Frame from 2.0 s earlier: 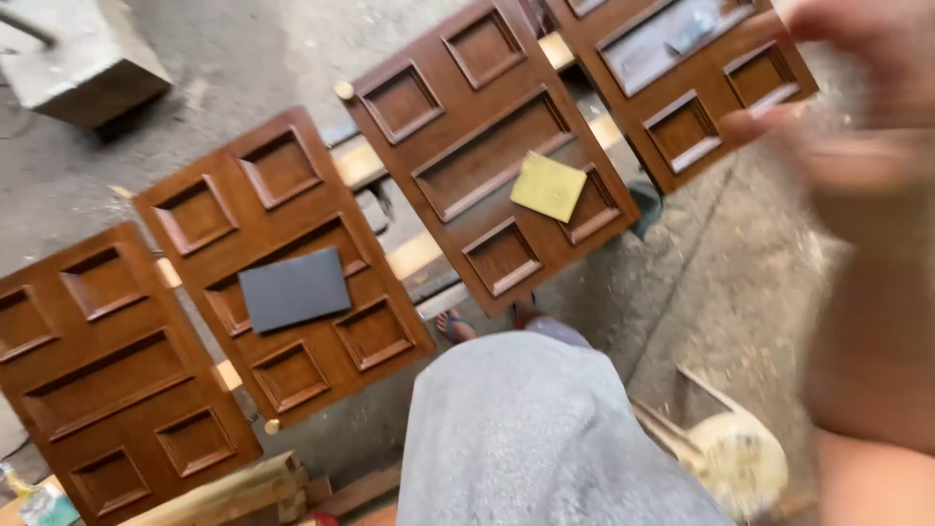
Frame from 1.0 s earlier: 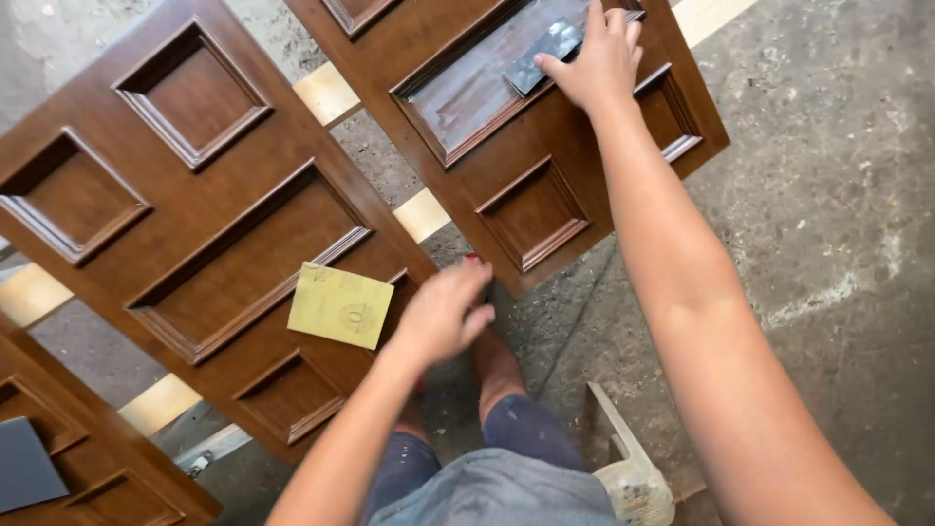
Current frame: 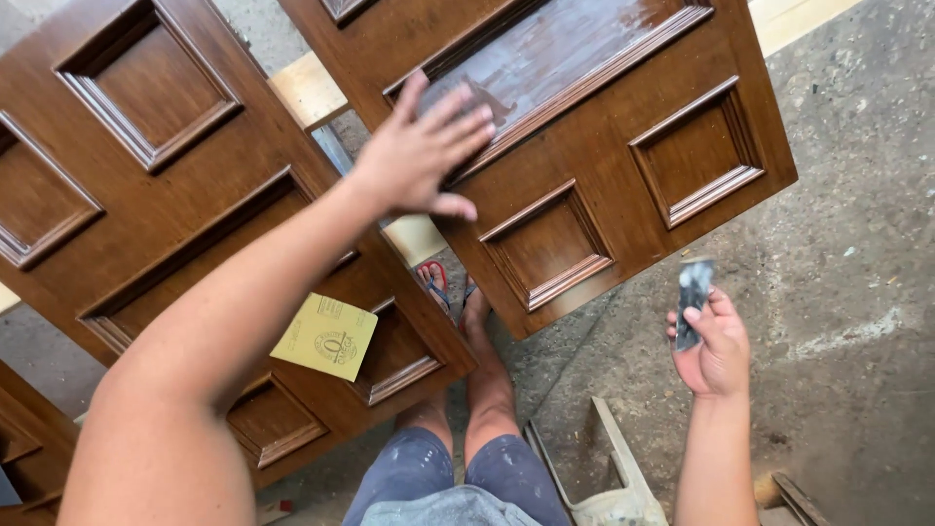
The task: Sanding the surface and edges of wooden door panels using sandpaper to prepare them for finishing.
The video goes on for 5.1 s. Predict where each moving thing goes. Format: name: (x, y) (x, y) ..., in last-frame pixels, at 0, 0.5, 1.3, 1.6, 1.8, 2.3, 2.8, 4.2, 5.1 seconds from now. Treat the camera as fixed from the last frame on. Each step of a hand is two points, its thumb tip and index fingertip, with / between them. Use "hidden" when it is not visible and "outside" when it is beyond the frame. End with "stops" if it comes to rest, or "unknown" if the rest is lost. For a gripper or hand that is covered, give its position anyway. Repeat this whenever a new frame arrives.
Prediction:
folded gray sandpaper: (692, 302) (614, 194) (461, 108) (466, 121) (467, 93) (475, 87) (496, 66) (503, 89) (826, 119)
left hand: (480, 200)/(488, 98) (479, 190)/(470, 99) (586, 398)/(545, 381) (610, 384)/(571, 375) (628, 375)/(587, 369) (634, 368)/(593, 362) (635, 367)/(594, 361) (637, 370)/(603, 354) (545, 153)/(463, 90)
right hand: (690, 312)/(708, 291) (645, 224)/(667, 213) (523, 98)/(475, 106) (532, 101)/(477, 113) (527, 81)/(474, 98) (530, 76)/(478, 95) (553, 59)/(499, 72) (543, 74)/(488, 90) (805, 158)/(811, 139)

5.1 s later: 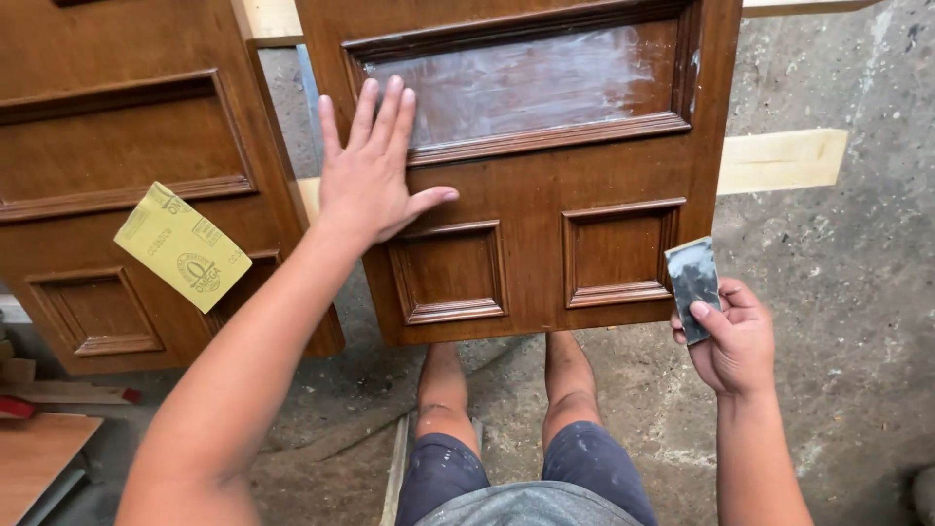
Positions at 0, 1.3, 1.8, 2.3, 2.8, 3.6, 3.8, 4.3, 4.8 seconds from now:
folded gray sandpaper: (695, 288) (656, 277) (683, 353) (683, 365) (549, 431) (484, 356) (490, 358) (429, 424) (371, 399)
left hand: (464, 190)/(413, 89) (646, 285)/(645, 249) (679, 347)/(678, 297) (620, 414)/(610, 377) outside/(440, 525) (415, 351)/(414, 338) (401, 370)/(416, 343) (364, 387)/(409, 355) (391, 332)/(406, 326)
right hand: (693, 307)/(707, 291) (663, 288)/(679, 281) (692, 380)/(712, 381) (699, 393)/(727, 397) (561, 446)/(574, 455) (481, 372)/(468, 343) (487, 373)/(477, 340) (432, 440)/(421, 417) (370, 413)/(365, 385)

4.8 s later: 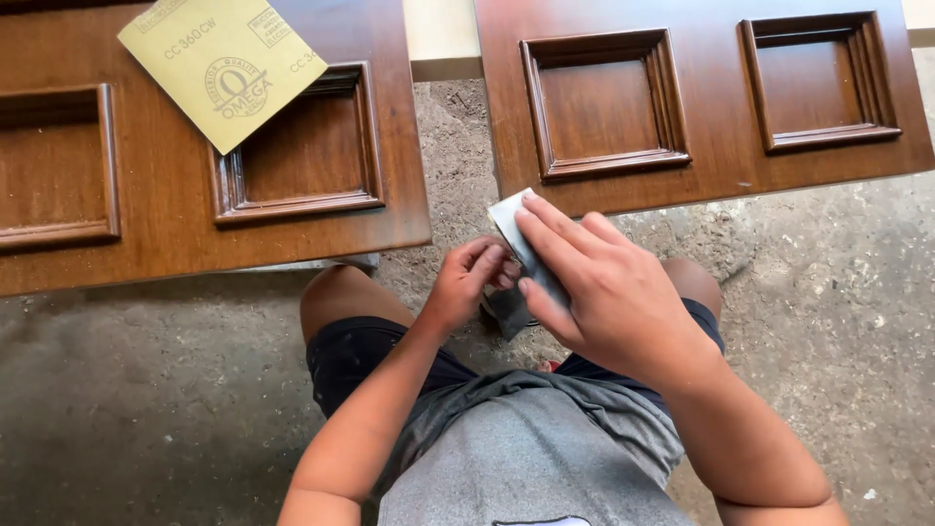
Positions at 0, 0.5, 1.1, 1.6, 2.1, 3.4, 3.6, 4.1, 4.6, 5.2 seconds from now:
folded gray sandpaper: (529, 245) (492, 195) (481, 194) (483, 204) (476, 161) (483, 179) (496, 215) (487, 159) (520, 242) (487, 218)
left hand: (498, 249)/(513, 251) (493, 281)/(495, 279) (494, 278)/(498, 281) (502, 282)/(506, 283) (483, 270)/(488, 269) (495, 275)/(500, 276) (491, 274)/(497, 277) (480, 274)/(484, 276) (484, 273)/(491, 277) (493, 271)/(494, 276)
right hand: (522, 284)/(522, 211) (484, 240)/(489, 154) (461, 223)/(481, 139) (472, 240)/(487, 157) (458, 214)/(480, 127) (455, 232)/(482, 144) (469, 259)/(495, 168) (460, 224)/(486, 138) (523, 316)/(516, 225) (478, 268)/(480, 182)

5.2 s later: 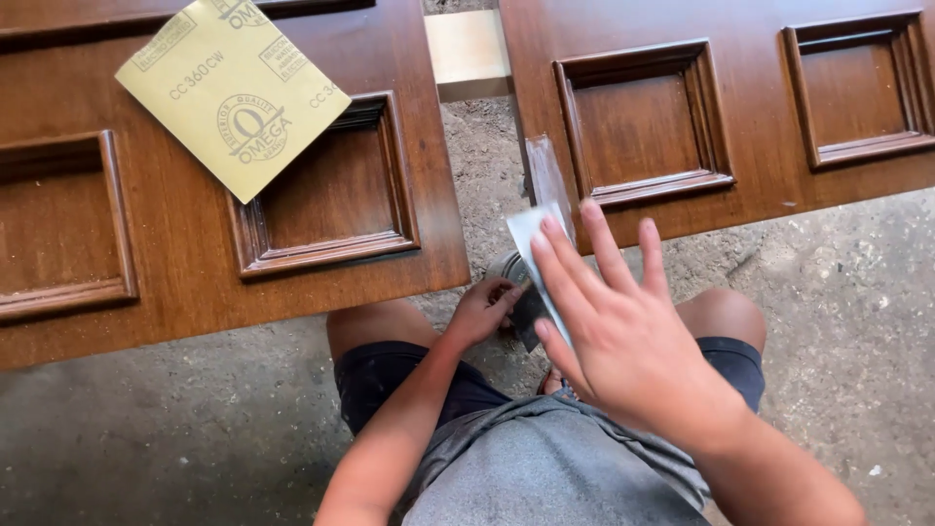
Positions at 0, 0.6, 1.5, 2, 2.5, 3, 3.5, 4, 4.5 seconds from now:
folded gray sandpaper: (541, 266) (537, 242) (572, 403) (582, 342) (541, 194) (543, 244) (542, 238) (530, 185) (536, 214)
left hand: (518, 289)/(518, 293) (508, 288)/(508, 289) (539, 367)/(552, 346) (582, 378)/(593, 312) (548, 244)/(562, 185) (515, 265)/(569, 217) (530, 282)/(571, 230) (524, 241)/(564, 196) (515, 261)/(568, 214)
right hand: (532, 319)/(532, 229) (530, 302)/(534, 216) (614, 421)/(579, 401) (615, 324)/(594, 292) (567, 331)/(552, 316) (580, 318)/(565, 307) (610, 297)/(597, 287) (597, 281)/(587, 273) (594, 287)/(588, 277)

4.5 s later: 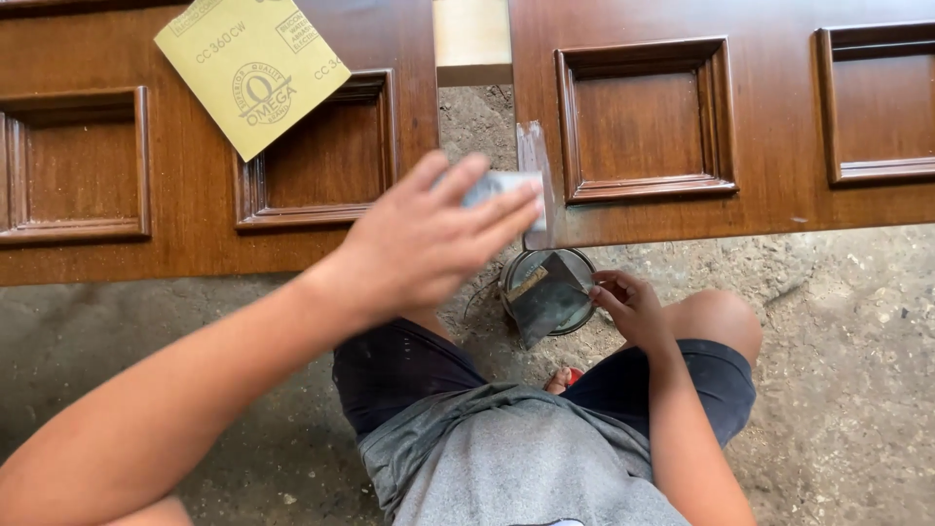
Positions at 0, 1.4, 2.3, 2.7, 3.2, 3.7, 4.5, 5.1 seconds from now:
folded gray sandpaper: (504, 197) (495, 164) (504, 172) (504, 160) (512, 171) (521, 166) (490, 179) (500, 165)
left hand: (479, 241)/(536, 200) (479, 212)/(529, 163) (493, 224)/(532, 163) (497, 212)/(534, 146) (502, 224)/(536, 160) (506, 221)/(539, 158) (466, 211)/(522, 174) (484, 206)/(532, 160)

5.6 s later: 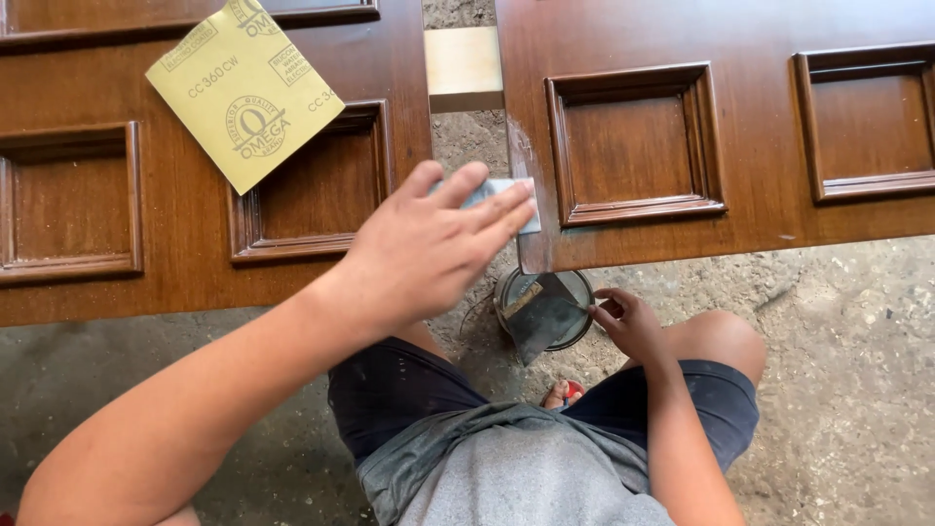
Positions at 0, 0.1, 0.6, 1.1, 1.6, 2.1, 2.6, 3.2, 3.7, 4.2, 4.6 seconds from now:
folded gray sandpaper: (497, 203) (492, 178) (494, 190) (510, 276) (637, 331) (618, 299) (504, 253) (493, 230) (489, 195) (487, 164) (483, 206)
left hand: (478, 243)/(531, 194) (483, 235)/(528, 184) (486, 231)/(528, 186) (478, 319)/(535, 264) (591, 313)/(597, 245) (482, 362)/(552, 240) outside outside outside outside outside
right hand: (590, 308)/(593, 300) (590, 307)/(594, 298) (588, 304)/(592, 297) (596, 305)/(599, 294) (598, 346)/(593, 340) (591, 323)/(641, 320) (487, 288)/(504, 237) (473, 254)/(497, 207) (476, 228)/(486, 171) (472, 207)/(487, 148) (473, 239)/(488, 185)

